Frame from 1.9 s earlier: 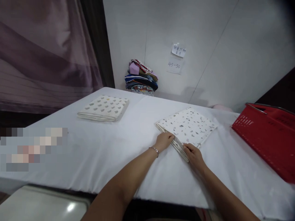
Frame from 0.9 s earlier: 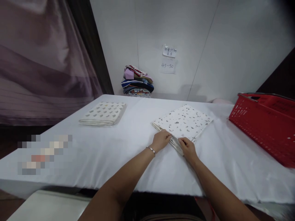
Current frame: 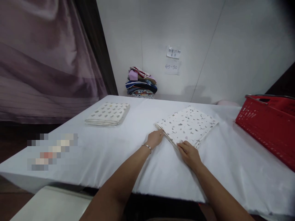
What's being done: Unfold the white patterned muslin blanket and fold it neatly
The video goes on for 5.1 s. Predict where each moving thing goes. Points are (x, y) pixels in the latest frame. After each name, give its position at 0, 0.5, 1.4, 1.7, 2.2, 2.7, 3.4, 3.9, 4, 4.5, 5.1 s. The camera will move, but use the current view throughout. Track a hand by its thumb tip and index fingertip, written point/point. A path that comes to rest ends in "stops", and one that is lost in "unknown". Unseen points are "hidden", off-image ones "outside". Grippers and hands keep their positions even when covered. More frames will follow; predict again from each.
left hand: (163, 134)/(163, 131) (159, 126)/(160, 126) (157, 126)/(161, 126) (157, 125)/(161, 126) (161, 131)/(163, 132) (167, 137)/(168, 138) (170, 139)/(171, 139) (174, 143)/(174, 144) (175, 144)/(175, 145) (175, 147)/(175, 148) (177, 146)/(178, 147)

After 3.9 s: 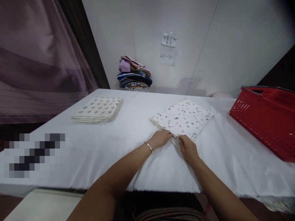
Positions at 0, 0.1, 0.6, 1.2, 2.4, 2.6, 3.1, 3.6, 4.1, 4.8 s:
white patterned muslin blanket: (183, 120) (182, 120) (183, 120) (183, 120) (184, 120) (185, 120) (184, 120) (181, 119) (176, 120) (176, 122)
left hand: (170, 138)/(170, 139) (172, 139)/(172, 140) (172, 141)/(171, 143) (174, 141)/(174, 142) (157, 125)/(157, 126) (154, 123)/(154, 123) (150, 122)/(151, 123) (154, 116)/(149, 116) (147, 113)/(146, 114) (170, 144)/(170, 142)
right hand: (181, 139)/(177, 139) (181, 139)/(178, 138) (180, 140)/(177, 140) (179, 141)/(176, 139) (178, 143)/(175, 141) (178, 143)/(175, 141) (178, 143)/(174, 141) (178, 147)/(172, 139) (164, 146)/(159, 140) (186, 139)/(181, 137)

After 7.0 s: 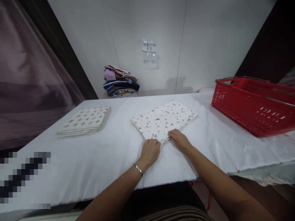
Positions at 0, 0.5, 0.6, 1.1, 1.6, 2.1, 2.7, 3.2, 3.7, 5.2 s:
white patterned muslin blanket: (164, 121) (164, 121) (164, 121) (164, 121) (164, 122) (162, 121) (161, 120) (160, 120) (157, 127) (159, 126)
left hand: (157, 146)/(159, 146) (156, 148)/(157, 146) (155, 145)/(156, 145) (154, 145)/(156, 147) (154, 148)/(155, 150) (154, 147)/(157, 146) (150, 149)/(157, 145) (148, 146)/(157, 142) (122, 149)/(126, 144) (156, 143)/(157, 141)
right hand: (171, 137)/(166, 135) (170, 137)/(166, 136) (170, 137)/(166, 136) (169, 137)/(165, 137) (168, 137)/(166, 139) (173, 134)/(170, 133) (181, 125)/(177, 122) (191, 111)/(193, 111) (194, 131)/(196, 132) (175, 139)/(171, 136)

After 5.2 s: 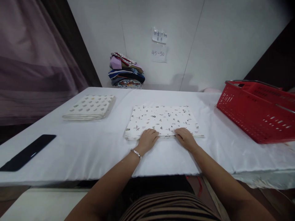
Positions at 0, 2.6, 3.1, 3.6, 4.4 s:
left hand: (158, 137)/(159, 135) (155, 138)/(155, 137) (153, 137)/(154, 138) stops
right hand: (177, 135)/(173, 132) (179, 135)/(176, 135) (179, 136)/(177, 136) (165, 129)/(163, 122) unknown

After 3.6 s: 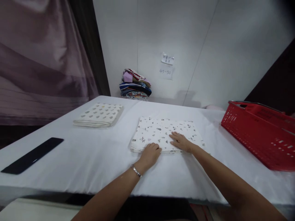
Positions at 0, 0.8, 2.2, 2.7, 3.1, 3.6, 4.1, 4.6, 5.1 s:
left hand: (159, 153)/(159, 153) (159, 152)/(160, 154) (159, 152)/(160, 153) (161, 152)/(162, 151) (161, 150)/(162, 150) (169, 149)/(169, 149) stops

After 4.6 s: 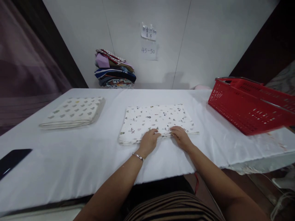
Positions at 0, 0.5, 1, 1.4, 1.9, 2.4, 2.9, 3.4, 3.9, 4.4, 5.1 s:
left hand: (156, 137)/(161, 135) (158, 137)/(161, 136) (157, 137)/(161, 136) (157, 137)/(160, 137) (157, 136)/(159, 135) (157, 137)/(157, 138) (142, 142)/(142, 142) (129, 143)/(132, 142) (135, 141)/(138, 141) (138, 141)/(140, 141) (140, 143)/(141, 140)
right hand: (173, 133)/(170, 135) (173, 134)/(171, 136) (173, 134)/(171, 135) (173, 136)/(169, 133) (172, 134)/(169, 134) (169, 137)/(165, 134) (168, 136)/(164, 135) (168, 136)/(165, 135) (163, 137)/(160, 136) (157, 138)/(155, 139) (156, 140)/(153, 139)

